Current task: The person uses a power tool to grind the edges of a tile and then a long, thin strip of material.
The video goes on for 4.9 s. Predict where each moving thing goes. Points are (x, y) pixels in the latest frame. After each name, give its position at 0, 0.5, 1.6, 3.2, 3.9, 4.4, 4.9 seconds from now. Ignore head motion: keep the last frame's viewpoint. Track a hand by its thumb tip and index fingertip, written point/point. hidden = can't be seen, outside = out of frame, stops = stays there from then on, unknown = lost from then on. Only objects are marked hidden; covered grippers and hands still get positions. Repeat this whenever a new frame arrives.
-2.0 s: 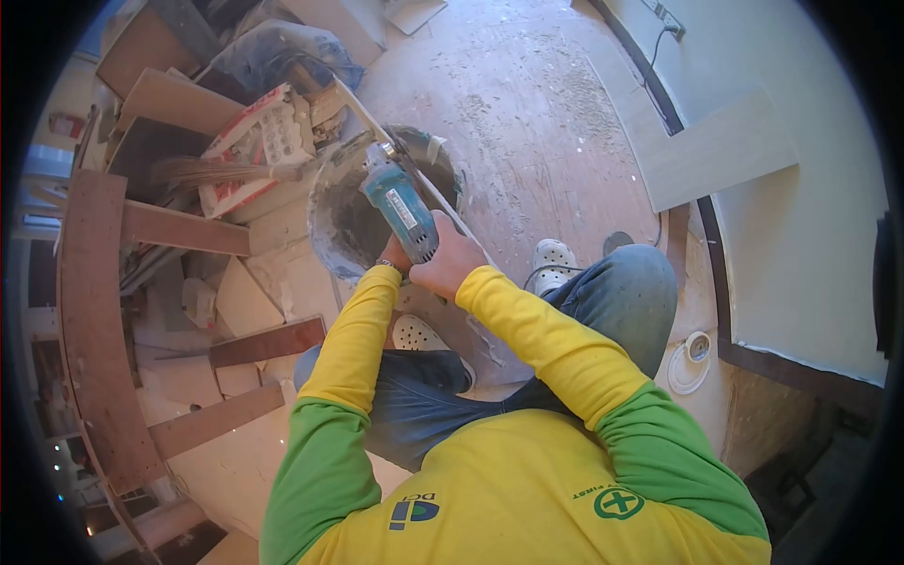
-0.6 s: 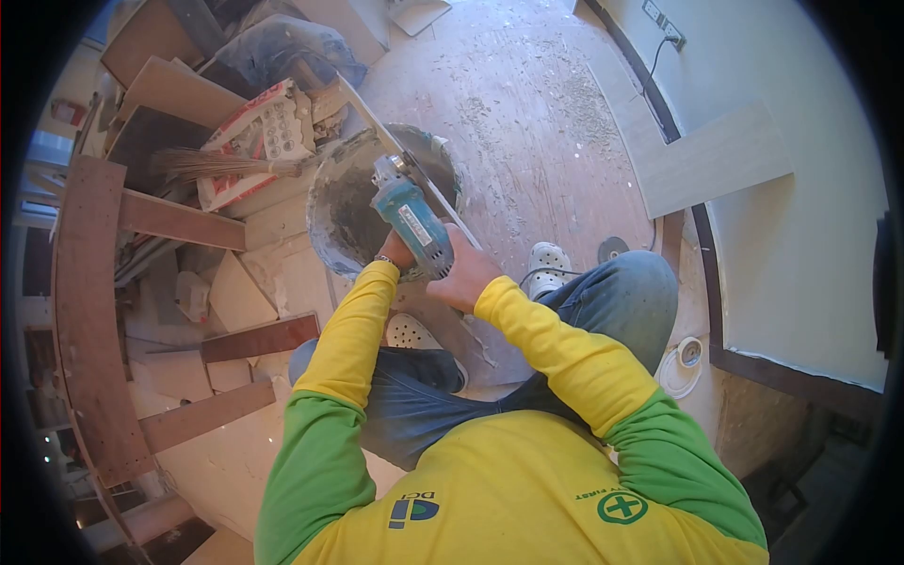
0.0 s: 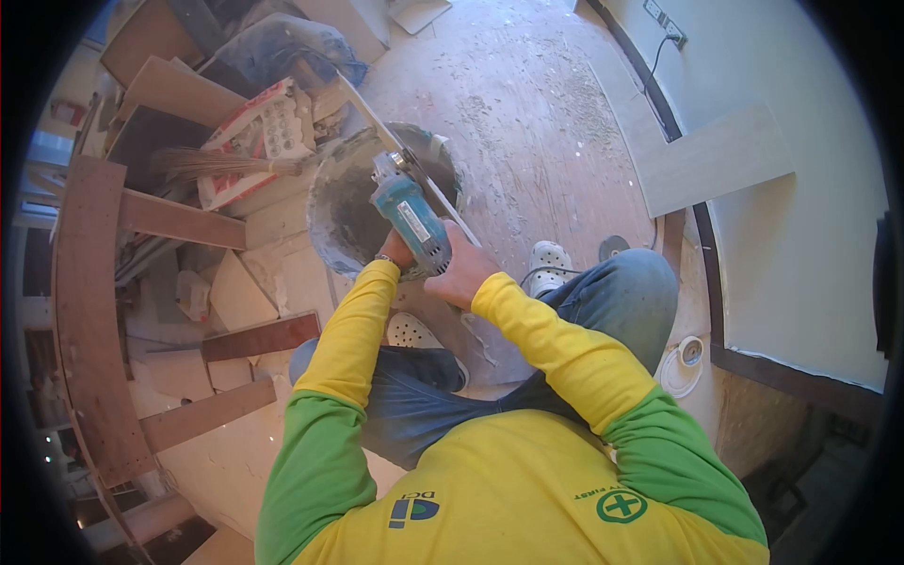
teal angle grinder: (411, 218) (419, 227) (420, 229) (416, 226) (427, 235) (335, 261) (309, 346)
left hand: (434, 231)/(441, 215) (439, 235)/(447, 221) (440, 231)/(448, 218) (437, 232)/(444, 214) (435, 228)/(440, 216) (305, 299)/(341, 271) (301, 366)/(329, 325)
right hand: (432, 277)/(447, 216) (442, 289)/(456, 230) (443, 288)/(455, 232) (441, 286)/(453, 231) (449, 300)/(462, 241) (396, 333)/(399, 259) (384, 399)/(354, 328)

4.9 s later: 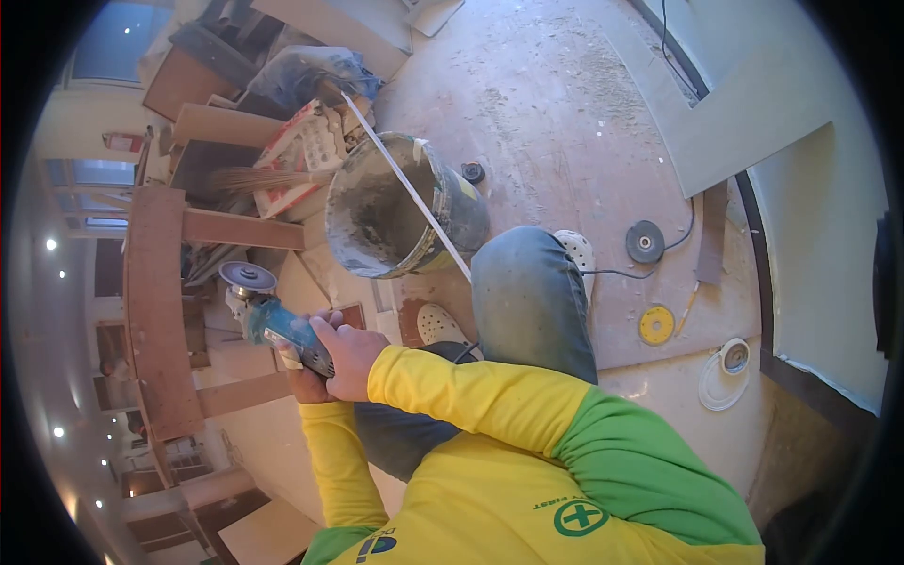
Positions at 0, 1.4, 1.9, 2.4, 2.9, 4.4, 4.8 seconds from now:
teal angle grinder: (282, 328) (363, 268) (356, 271) (361, 261) (364, 250) stops
left hand: (275, 341)/(307, 313) (349, 267)/(387, 247) (360, 259)/(410, 241) (336, 267)/(370, 243) (400, 230)/(403, 222) stops
right hand: (336, 374)/(320, 316) (589, 292)/(613, 258) (400, 341)/(404, 280) (384, 315)/(388, 260) (386, 298)/(404, 248) (383, 302)/(404, 256) (383, 307)/(405, 260)

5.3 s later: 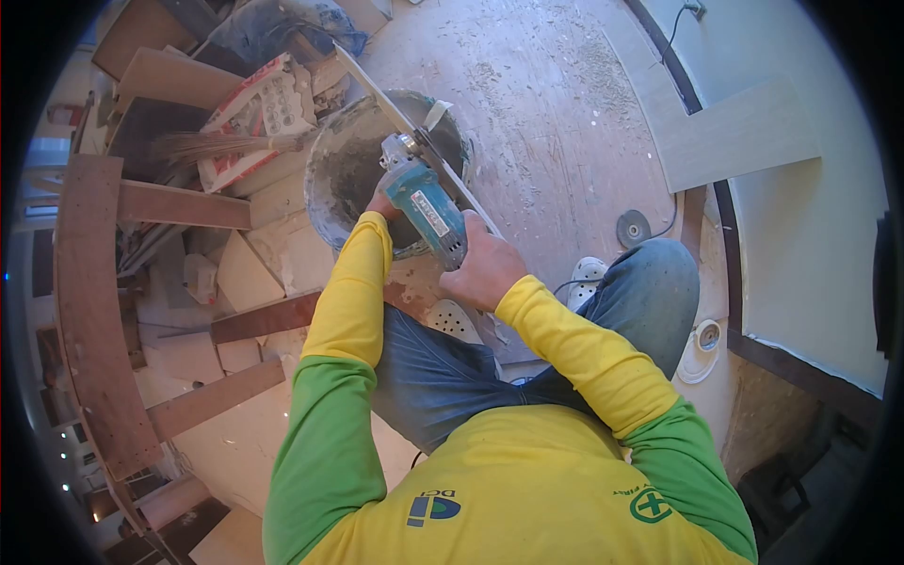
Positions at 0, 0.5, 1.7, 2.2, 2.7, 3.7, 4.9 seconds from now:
teal angle grinder: (425, 205) (425, 205) (419, 197) (431, 215) (420, 198) (437, 219) (438, 222)
left hand: (421, 189)/(429, 172) (423, 182)/(430, 168) (421, 176)/(428, 162) (430, 171)/(433, 155) (425, 178)/(430, 164) (435, 173)/(426, 135) (434, 167)/(426, 130)
right hand: (451, 269)/(472, 217) (452, 269)/(472, 219) (446, 262)/(467, 208) (462, 279)/(480, 225) (446, 263)/(468, 208) (464, 285)/(485, 230) (468, 290)/(486, 232)

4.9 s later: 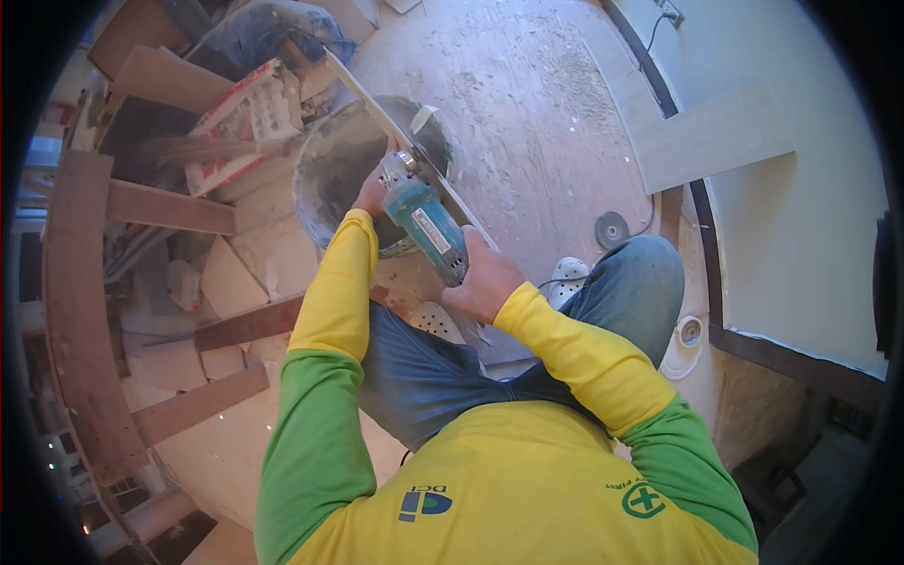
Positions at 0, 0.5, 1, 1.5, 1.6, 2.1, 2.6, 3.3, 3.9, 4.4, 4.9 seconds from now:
teal angle grinder: (424, 220) (430, 231) (417, 212) (434, 235) (437, 240) (417, 208) (434, 234) (412, 204) (422, 214) (355, 290) (367, 302)
left hand: (418, 172)/(410, 137) (395, 147)/(418, 138) (412, 162)/(408, 130) (405, 162)/(405, 135) (408, 167)/(398, 133) (407, 168)/(400, 136) (407, 169)/(400, 132) (408, 173)/(410, 144) (373, 169)/(350, 143) (350, 315)/(374, 273) (345, 280)/(384, 265)
right hand: (453, 283)/(468, 230) (461, 295)/(476, 239) (446, 279)/(465, 224) (460, 300)/(481, 243) (462, 304)/(483, 245) (443, 275)/(463, 220) (462, 302)/(482, 244) (440, 271)/(460, 217) (448, 289)/(467, 224) (417, 351)/(415, 277) (704, 332)/(659, 220)

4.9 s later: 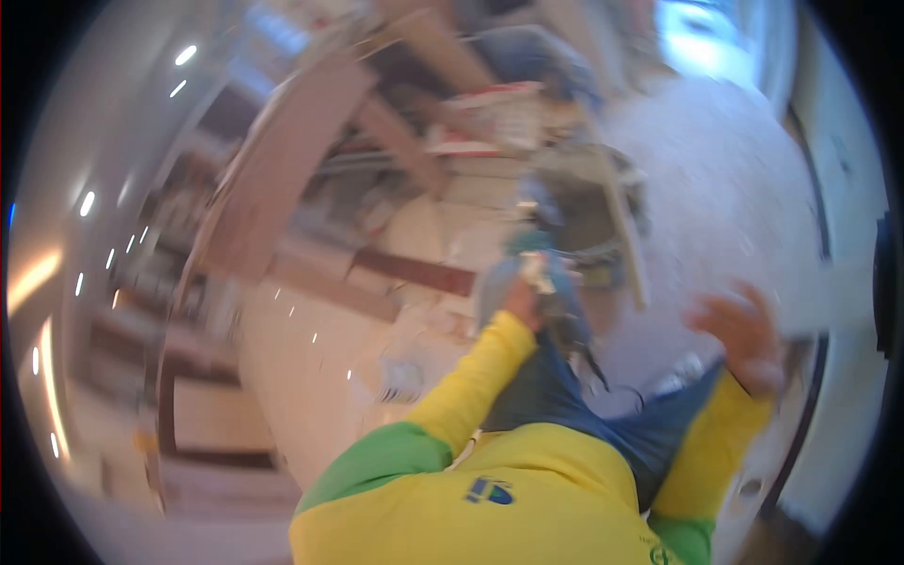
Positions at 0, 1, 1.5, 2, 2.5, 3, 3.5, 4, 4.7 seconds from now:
teal angle grinder: (541, 271) (569, 256) (598, 236) (604, 230) (600, 233) (599, 237) (600, 241) (600, 248) (601, 254)
left hand: (537, 246)/(564, 256) (566, 235)/(590, 248) (597, 213)/(615, 231) (606, 210)/(616, 224) (603, 214)/(614, 227) (603, 218)/(615, 232) (603, 224)/(616, 236) (605, 230)/(617, 244) (606, 238)/(616, 247)
right hand: (747, 366)/(738, 271) (577, 321)/(613, 265) (590, 291)/(627, 261) (593, 279)/(627, 256) (592, 284)/(626, 259) (591, 288)/(624, 262) (591, 293)/(626, 265) (591, 300)/(627, 272) (590, 308)/(628, 278)

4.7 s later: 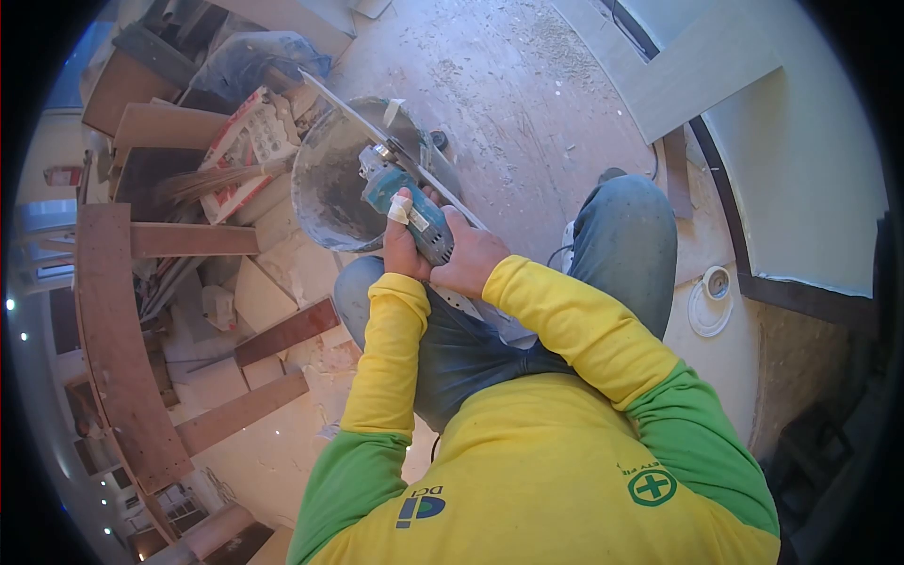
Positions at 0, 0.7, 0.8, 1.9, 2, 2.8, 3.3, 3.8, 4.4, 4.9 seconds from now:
teal angle grinder: (407, 206) (406, 208) (409, 210) (420, 216) (420, 215) (420, 217) (416, 214) (419, 218) (422, 223) (425, 226)
left hand: (399, 187)/(418, 185) (400, 190)/(420, 186) (400, 191)/(422, 188) (413, 200)/(432, 195) (412, 199)/(433, 195) (414, 201)/(434, 196) (409, 200)/(434, 195) (411, 202)/(433, 196) (412, 206)/(437, 201) (416, 209)/(442, 204)
right hand: (435, 266)/(451, 206) (430, 267)/(451, 208) (432, 268)/(452, 209) (448, 277)/(465, 217) (445, 275)/(463, 215) (452, 277)/(466, 217) (451, 275)/(462, 215) (452, 278)/(465, 217) (452, 283)/(467, 221) (459, 287)/(472, 223)

